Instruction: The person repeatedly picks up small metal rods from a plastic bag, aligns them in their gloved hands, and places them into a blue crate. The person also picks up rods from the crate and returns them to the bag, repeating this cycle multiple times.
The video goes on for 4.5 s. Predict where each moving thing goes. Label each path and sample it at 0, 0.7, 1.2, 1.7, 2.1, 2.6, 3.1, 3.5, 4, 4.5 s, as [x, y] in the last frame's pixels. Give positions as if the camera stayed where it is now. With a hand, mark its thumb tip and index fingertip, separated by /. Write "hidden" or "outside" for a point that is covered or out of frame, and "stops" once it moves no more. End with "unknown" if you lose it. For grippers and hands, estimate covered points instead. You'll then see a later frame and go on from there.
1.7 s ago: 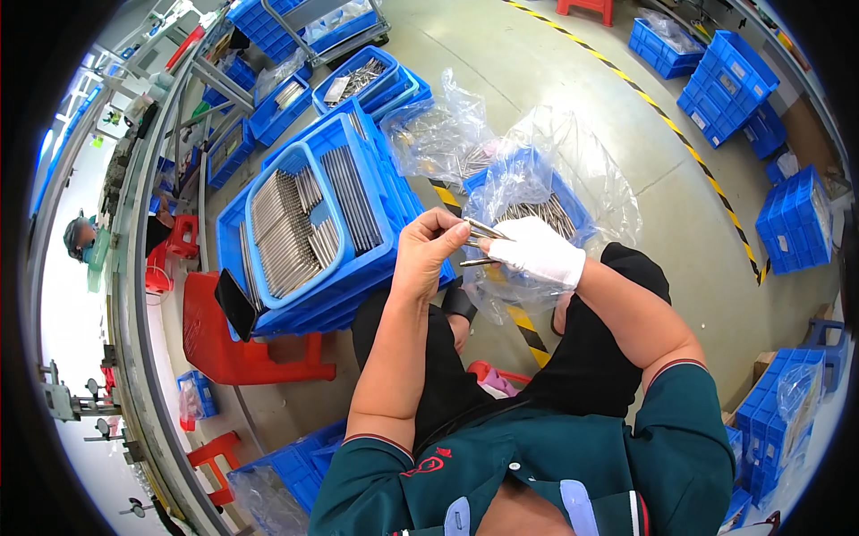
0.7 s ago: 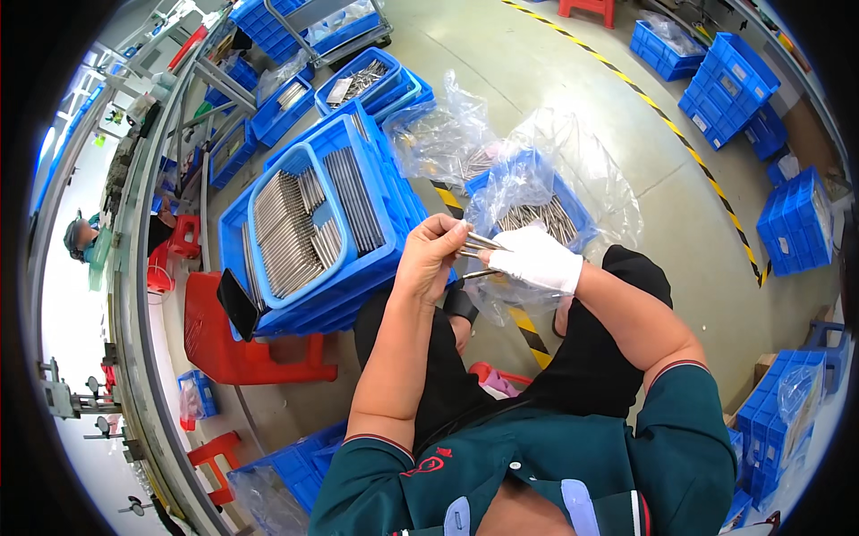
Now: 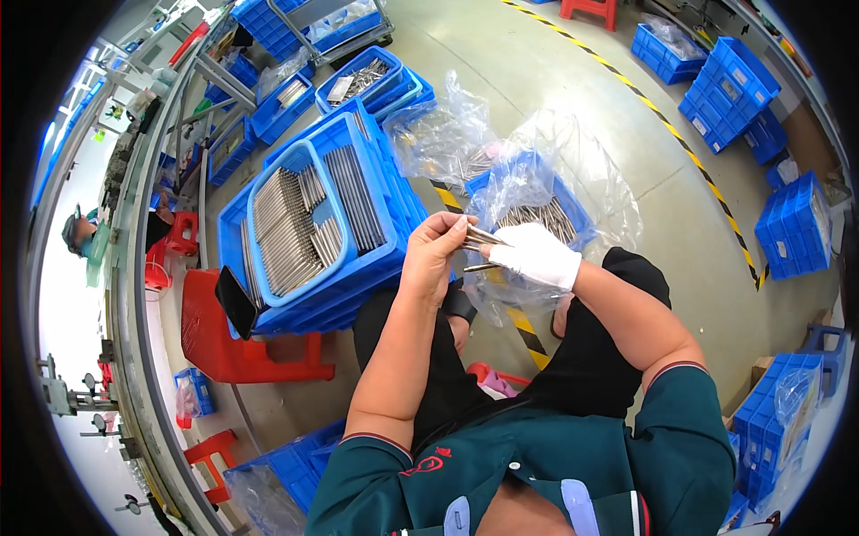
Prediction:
bundle of metal rods: [483, 243] [494, 197] [292, 230] [275, 235] [276, 236] [272, 238] hidden hidden hidden hidden
left hand: [462, 223]/[468, 222] [491, 232]/[483, 233] [517, 250]/[507, 246] [508, 247]/[504, 231] [506, 249]/[504, 231] [506, 245]/[501, 230] [510, 251]/[507, 237] [504, 253]/[497, 245] [466, 240]/[468, 237] [468, 236]/[471, 236]
right hand: [484, 253]/[499, 260] [498, 208]/[497, 216] [302, 233]/[305, 226] [286, 231]/[282, 223] [281, 234]/[280, 228] [280, 224]/[279, 225] [317, 203]/[317, 205] [302, 189]/[300, 188] [532, 150]/[538, 141] [542, 237]/[547, 238]

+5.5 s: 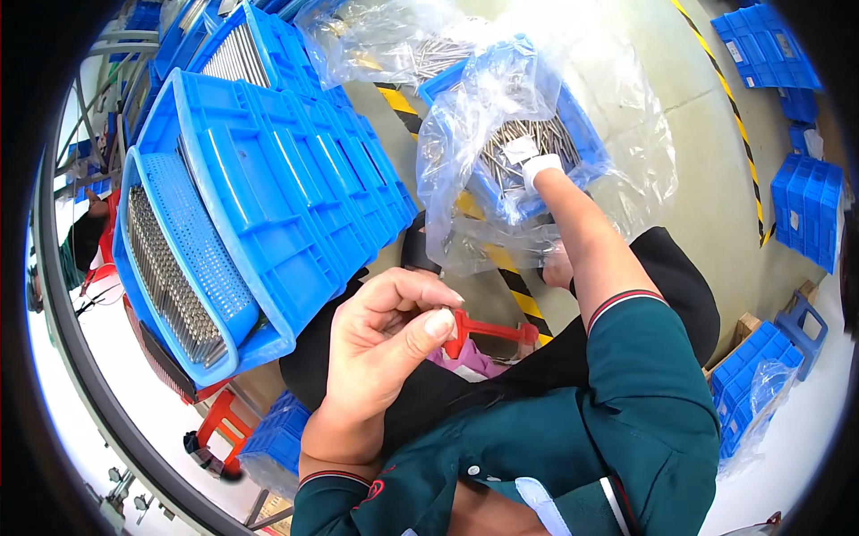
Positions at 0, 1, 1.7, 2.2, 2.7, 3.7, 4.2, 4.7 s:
bundle of metal rods: hidden hidden hidden hidden [545, 144] [436, 259] [447, 197] [434, 229]
left hand: [449, 317]/[449, 298] [456, 335]/[462, 315] [450, 339]/[455, 321] [452, 336]/[454, 320] [446, 305]/[455, 292] [335, 250]/[369, 256] [330, 222]/[353, 218] [343, 245]/[370, 241]
right hand: [534, 183]/[535, 179] [540, 165]/[544, 163] [509, 164]/[513, 160] [526, 168]/[529, 168] [542, 153]/[549, 155] [459, 259]/[464, 255] [475, 230]/[492, 221] [450, 254]/[466, 254]

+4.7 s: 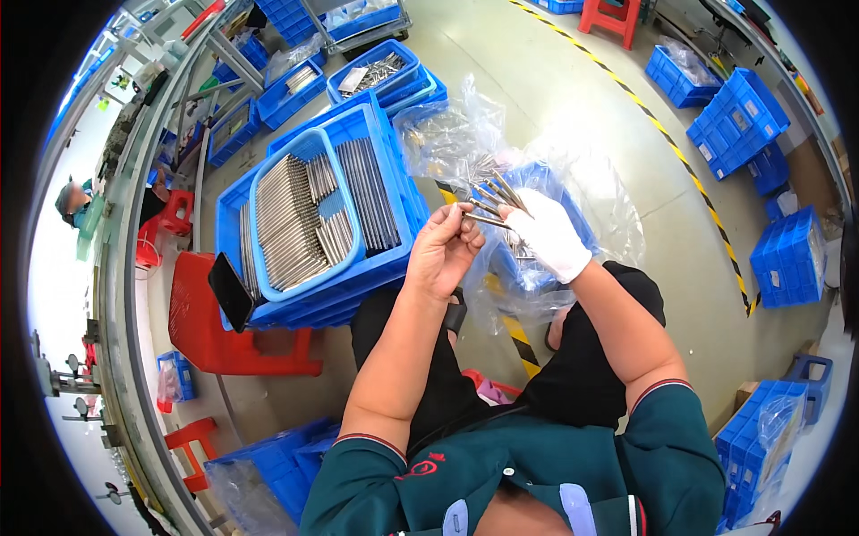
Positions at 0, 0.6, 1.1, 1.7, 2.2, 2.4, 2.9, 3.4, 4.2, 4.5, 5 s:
bundle of metal rods: [498, 202] [504, 205] [505, 204] [499, 217] [498, 216] [495, 215] [500, 219] [502, 216] [508, 236] [504, 235] [502, 240]
left hand: [453, 208]/[467, 208] [471, 216]/[475, 218] [467, 210]/[471, 214] [470, 213]/[472, 222] [472, 216]/[474, 222] [469, 216]/[473, 220] [468, 218]/[479, 218] [474, 220]/[476, 216] [480, 228]/[482, 224] [473, 222]/[481, 224] [472, 228]/[485, 224]
right hand: [504, 210]/[509, 221] [511, 215]/[514, 218] [514, 212]/[518, 217] [510, 227]/[521, 228] [510, 230]/[522, 228] [509, 230]/[519, 228] [511, 229]/[520, 228] [513, 223]/[520, 226] [518, 243]/[518, 244] stops

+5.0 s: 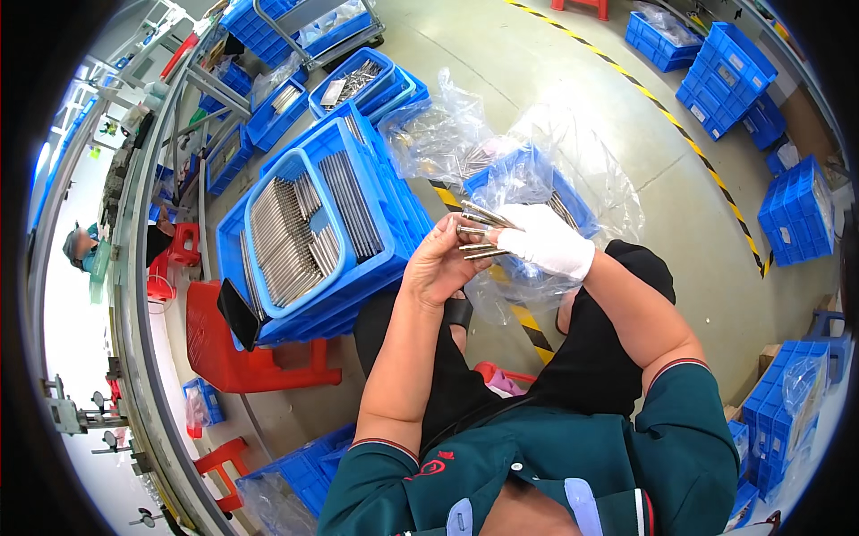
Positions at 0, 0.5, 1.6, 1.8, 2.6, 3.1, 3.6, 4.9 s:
bundle of metal rods: [483, 232] [486, 229] [508, 241] [498, 252] [492, 249] [489, 246] [499, 250] [488, 261]
left hand: [451, 225]/[465, 218] [461, 223]/[465, 223] [441, 227]/[446, 238] [461, 231]/[460, 240] [471, 234]/[473, 242] [468, 231]/[471, 246] [456, 225]/[463, 234] [450, 229]/[481, 228]
right hand: [495, 236]/[501, 237] [493, 234]/[500, 236] [516, 244]/[526, 249] [505, 255]/[519, 254] [503, 254]/[516, 249] [501, 249]/[513, 249] [506, 253]/[522, 252] [497, 262]/[512, 260]

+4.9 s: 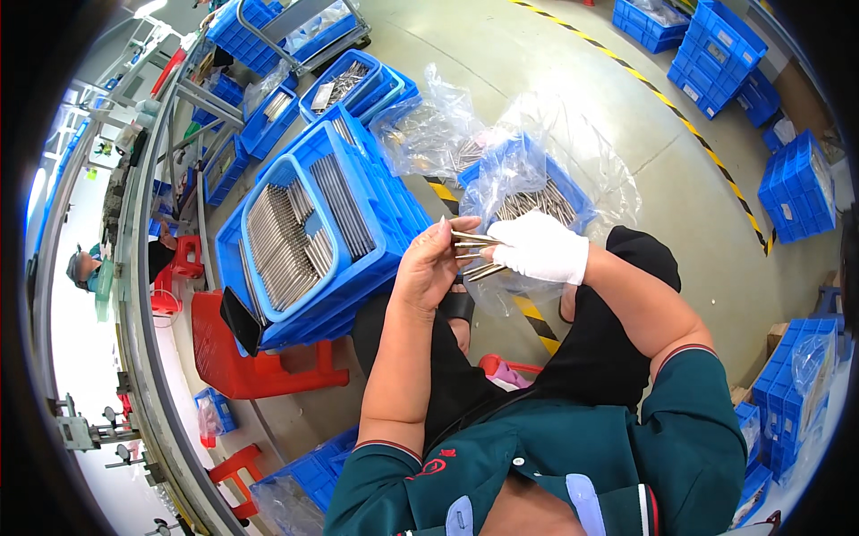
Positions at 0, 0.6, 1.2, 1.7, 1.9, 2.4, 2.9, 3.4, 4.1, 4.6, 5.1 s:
bundle of metal rods: [481, 252] [480, 252] [478, 249] [480, 249] [481, 248] [479, 253] [479, 256] [495, 249] [553, 223] [582, 233] [581, 244]
left hand: [440, 222]/[471, 220] [446, 225]/[477, 225] [446, 224]/[456, 222] [447, 220]/[461, 221] [449, 222]/[463, 219] [446, 233]/[458, 222] [450, 237]/[461, 227] [451, 214]/[467, 222] [431, 101]/[440, 117] [406, 121]/[400, 129] [445, 147]/[436, 151]
right hand: [489, 253]/[505, 250] [493, 254]/[505, 247] [489, 251]/[502, 246] [492, 252]/[506, 249] [492, 250]/[507, 249] [492, 255]/[505, 252] [493, 257]/[505, 255] [500, 252]/[515, 250] [564, 223]/[572, 229] [591, 237]/[603, 239] [594, 249]/[602, 243]

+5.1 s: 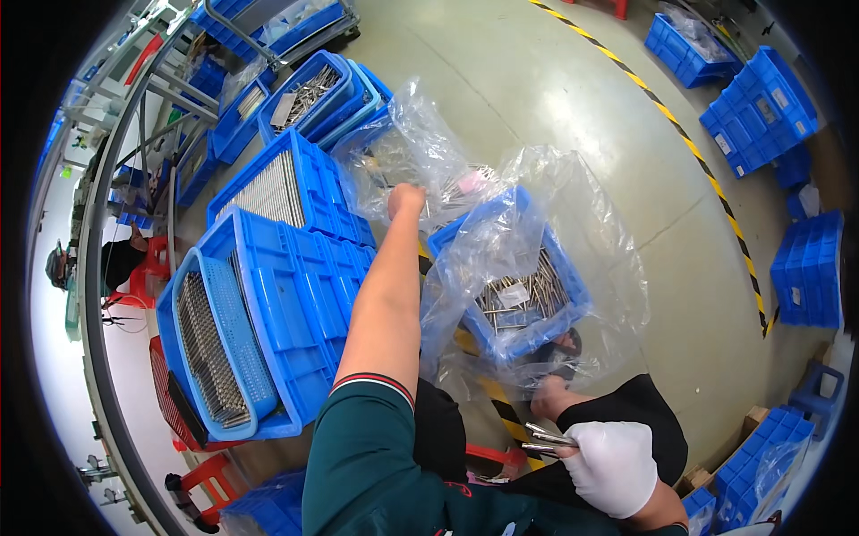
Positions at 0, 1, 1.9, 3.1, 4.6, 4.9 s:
bundle of metal rods: [549, 441] [425, 370] [435, 418] [435, 371] [408, 388] [406, 387]
left hand: [424, 189]/[413, 191] [380, 296]/[394, 282] [370, 351]/[380, 340] [427, 339]/[431, 319] [352, 376]/[370, 352] [358, 380]/[376, 355]
right hand: [562, 452]/[575, 448] [430, 447]/[442, 446] [411, 408]/[419, 414] [421, 370]/[422, 372] [420, 411]/[437, 403] [422, 411]/[436, 400]

